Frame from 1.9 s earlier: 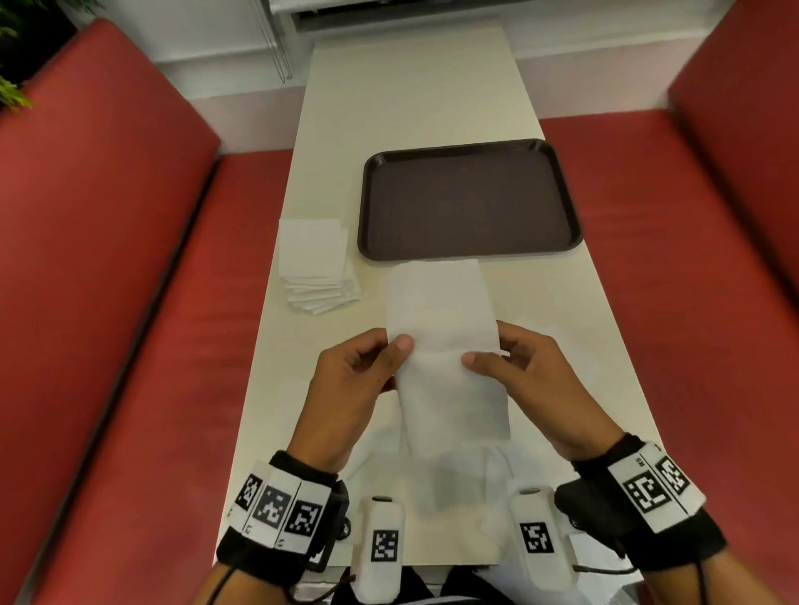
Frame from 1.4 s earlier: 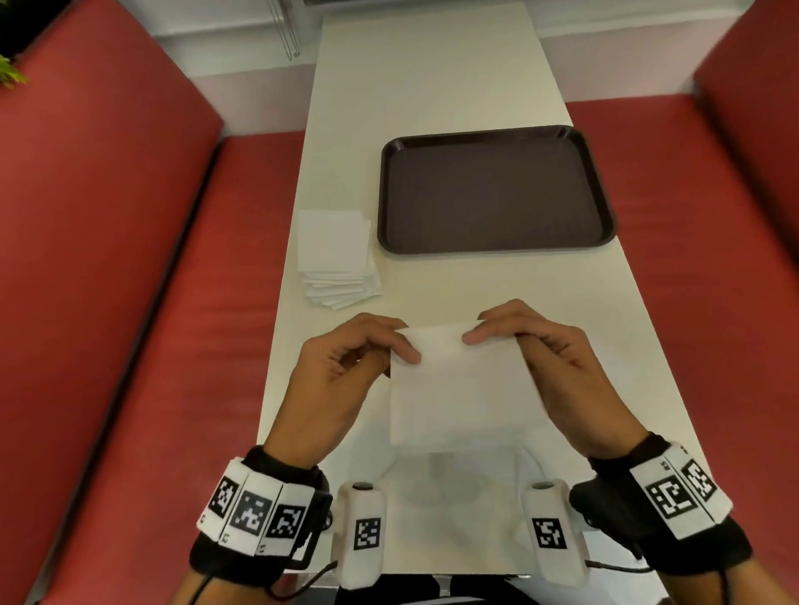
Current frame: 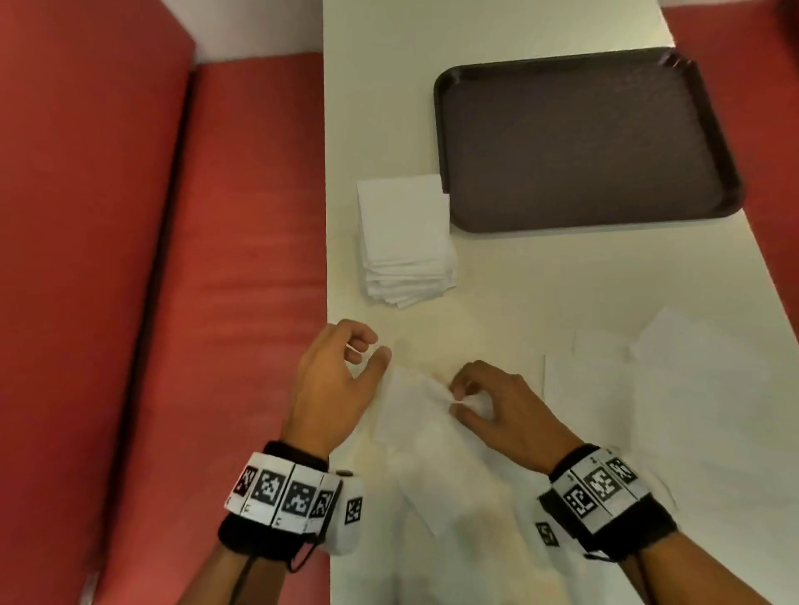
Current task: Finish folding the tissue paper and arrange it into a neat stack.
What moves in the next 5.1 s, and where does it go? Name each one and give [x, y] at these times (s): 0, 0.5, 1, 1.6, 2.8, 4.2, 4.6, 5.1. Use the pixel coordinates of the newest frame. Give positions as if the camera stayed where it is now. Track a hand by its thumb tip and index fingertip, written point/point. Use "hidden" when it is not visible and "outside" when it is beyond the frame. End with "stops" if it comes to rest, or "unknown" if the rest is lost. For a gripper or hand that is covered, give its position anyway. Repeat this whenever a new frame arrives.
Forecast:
white tissue paper: [433, 449] [564, 365] [751, 410] [577, 392] [400, 217] [400, 217] hidden hidden
white tissue paper: hidden hidden hidden hidden [475, 406] [455, 272] [407, 215] [408, 226]
left hand: [382, 346]/[375, 340] [489, 382]/[445, 343] [657, 399]/[688, 374] [509, 348]/[523, 352] [449, 380]/[433, 372] [392, 294]/[397, 296] [363, 222]/[364, 233] [386, 198]/[377, 176]
right hand: [453, 408]/[457, 403] [576, 355]/[610, 334] outside/[764, 342] [629, 347]/[647, 309] [499, 392]/[507, 380] [492, 254]/[492, 243] [431, 197]/[441, 189] [421, 196]/[434, 180]

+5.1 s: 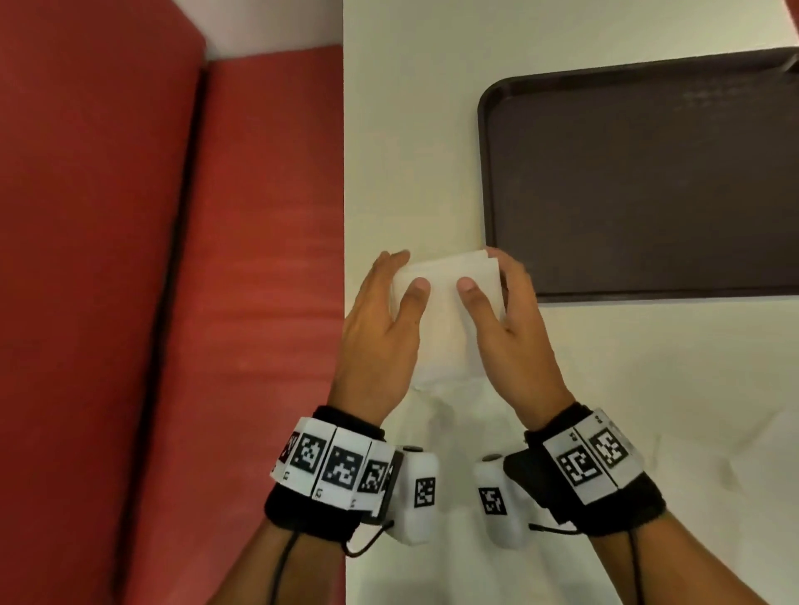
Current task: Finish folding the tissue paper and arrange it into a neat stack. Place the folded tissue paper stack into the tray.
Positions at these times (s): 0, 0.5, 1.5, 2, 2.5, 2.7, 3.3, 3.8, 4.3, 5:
white tissue paper: [447, 312] [445, 323] [449, 333] stops
white tissue paper: hidden hidden hidden [761, 561] [735, 574] [755, 578] outside outside outside outside
left hand: [418, 279]/[407, 243] [416, 287]/[401, 261] outside/[752, 561] [646, 536]/[651, 552] [662, 576]/[642, 545] [688, 581]/[663, 559] outside outside outside outside
right hand: [465, 277]/[481, 247] [477, 281]/[476, 256] outside outside outside outside outside outside outside outside

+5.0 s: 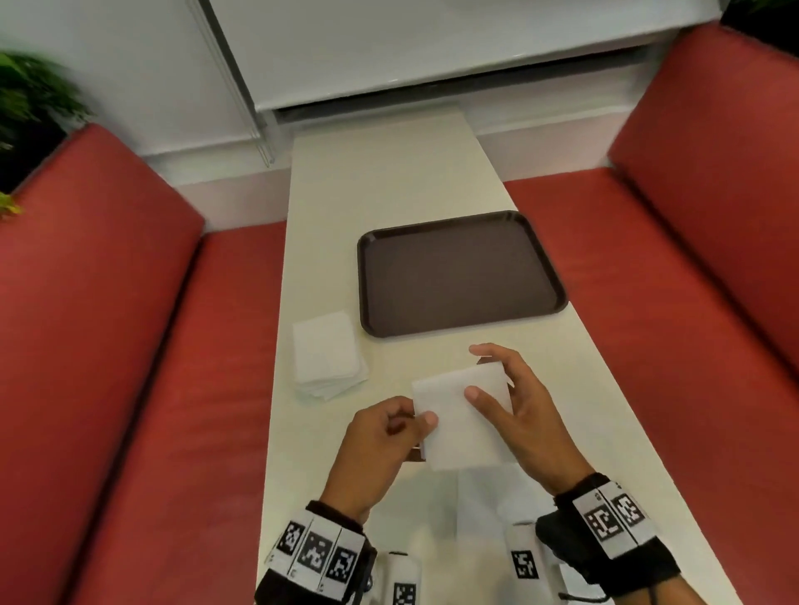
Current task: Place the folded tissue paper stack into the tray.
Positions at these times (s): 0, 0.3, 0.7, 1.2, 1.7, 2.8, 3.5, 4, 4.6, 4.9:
white tissue paper: [463, 417] [339, 335] [327, 345] [325, 346] [325, 346] [325, 346] [325, 346] hidden hidden hidden
white tissue paper: hidden hidden [563, 448] [559, 424] [579, 399] [514, 433] [386, 404] [313, 338] [323, 346] [323, 346]
left hand: [432, 412]/[434, 419] [315, 337]/[312, 342] [308, 343]/[289, 344] [314, 358]/[311, 363] [569, 418]/[550, 378] [492, 392]/[490, 373] [342, 380]/[345, 376] [296, 333]/[280, 319] [285, 325]/[267, 317] [366, 358]/[369, 343]
right hand: [470, 390]/[476, 353] [477, 381]/[489, 352] [561, 422]/[598, 411] [572, 404]/[579, 406] [606, 371]/[597, 362] [541, 412]/[526, 400] [404, 383]/[393, 372] [337, 335]/[350, 313] [364, 325]/[372, 304] [550, 396]/[560, 384]

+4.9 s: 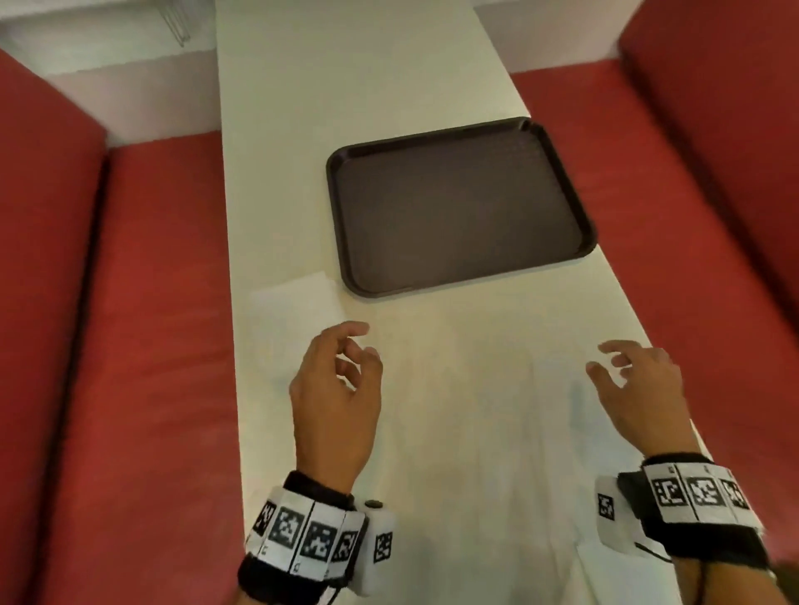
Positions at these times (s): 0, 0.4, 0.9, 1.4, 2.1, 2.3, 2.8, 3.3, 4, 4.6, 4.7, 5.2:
white tissue paper: hidden [568, 420] [598, 368] [488, 368] [269, 341] [268, 322] [298, 321] stops
white tissue paper: hidden hidden hidden hidden hidden hidden hidden hidden [540, 446] [490, 434] [491, 430] [438, 432]
left hand: [362, 348]/[365, 328] [557, 390]/[525, 379] [585, 377]/[560, 383] [437, 371]/[459, 363] [211, 313]/[222, 314] [251, 310]/[231, 307] [278, 314]/[243, 307] [348, 376]/[334, 368] [519, 437]/[496, 430] [489, 423]/[473, 404] [487, 421]/[471, 402] [356, 417]/[386, 417]
right hand: [582, 365]/[592, 349] [603, 407]/[611, 392] [643, 359]/[644, 340] [527, 358]/[519, 330] [290, 317]/[295, 276] [284, 297]/[289, 259] [322, 288]/[328, 256] [501, 297]/[493, 248] [579, 492]/[590, 442] [571, 405]/[560, 382] [566, 414]/[534, 407] [490, 382]/[454, 395]

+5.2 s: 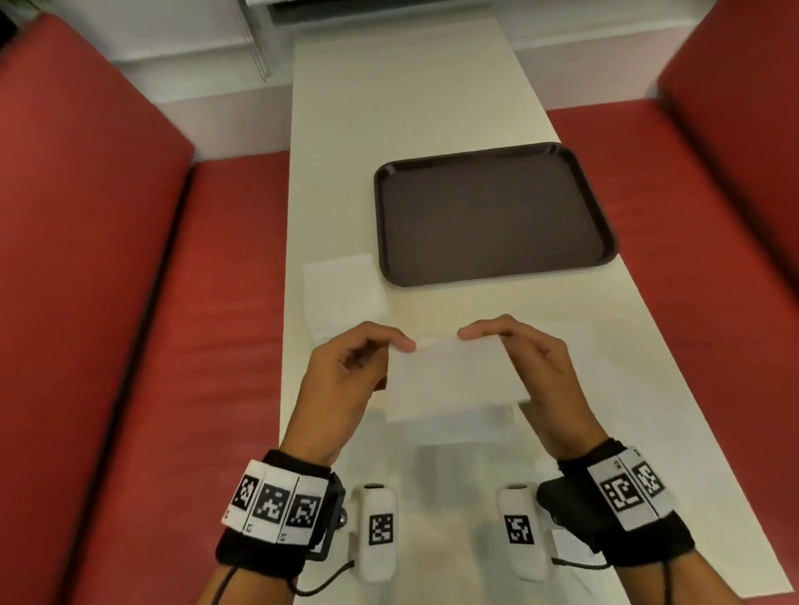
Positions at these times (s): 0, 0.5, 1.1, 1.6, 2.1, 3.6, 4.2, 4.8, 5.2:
white tissue paper: [452, 378] [350, 307] [340, 289] [340, 289] [340, 289] [340, 289] [340, 289] hidden hidden
white tissue paper: hidden hidden hidden hidden [594, 467] [404, 388] [354, 352] [339, 285] [340, 287]
left hand: [385, 356]/[409, 354] [312, 294]/[300, 284] [297, 275]/[283, 271] [516, 433]/[503, 429] [577, 521]/[533, 477] [360, 381]/[364, 359] [319, 341]/[309, 327] [321, 284]/[299, 276] [330, 315]/[314, 295]
right hand: [499, 336]/[467, 342] [372, 297]/[387, 266] [373, 274]/[390, 246] [592, 418]/[609, 384] [605, 482]/[655, 447] [435, 376]/[420, 355] [364, 322]/[363, 298] [360, 279]/[370, 255] [405, 274]/[432, 248]

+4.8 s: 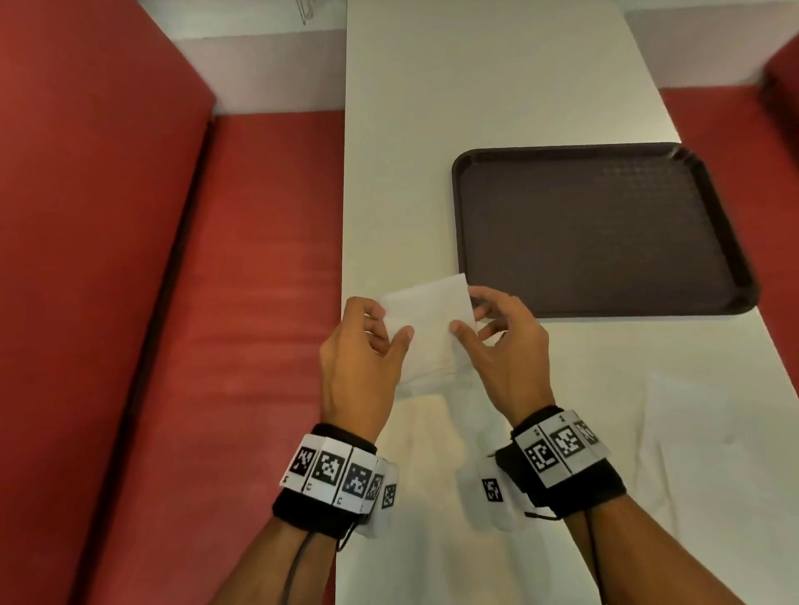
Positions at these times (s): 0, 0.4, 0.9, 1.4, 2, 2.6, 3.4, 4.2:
white tissue paper: hidden hidden [722, 534] [722, 534] [748, 554] outside [504, 454] [427, 328]
left hand: [411, 326]/[385, 314] [436, 383]/[421, 360] [730, 520]/[683, 483] [715, 526]/[684, 492] [688, 504]/[668, 476] outside [438, 410]/[435, 417] [404, 301]/[378, 319]
right hand: [458, 320]/[472, 290] [532, 331]/[567, 296] [758, 552]/outside [769, 558]/[796, 555] [790, 578]/outside outside [535, 415]/[537, 368] [454, 300]/[474, 281]

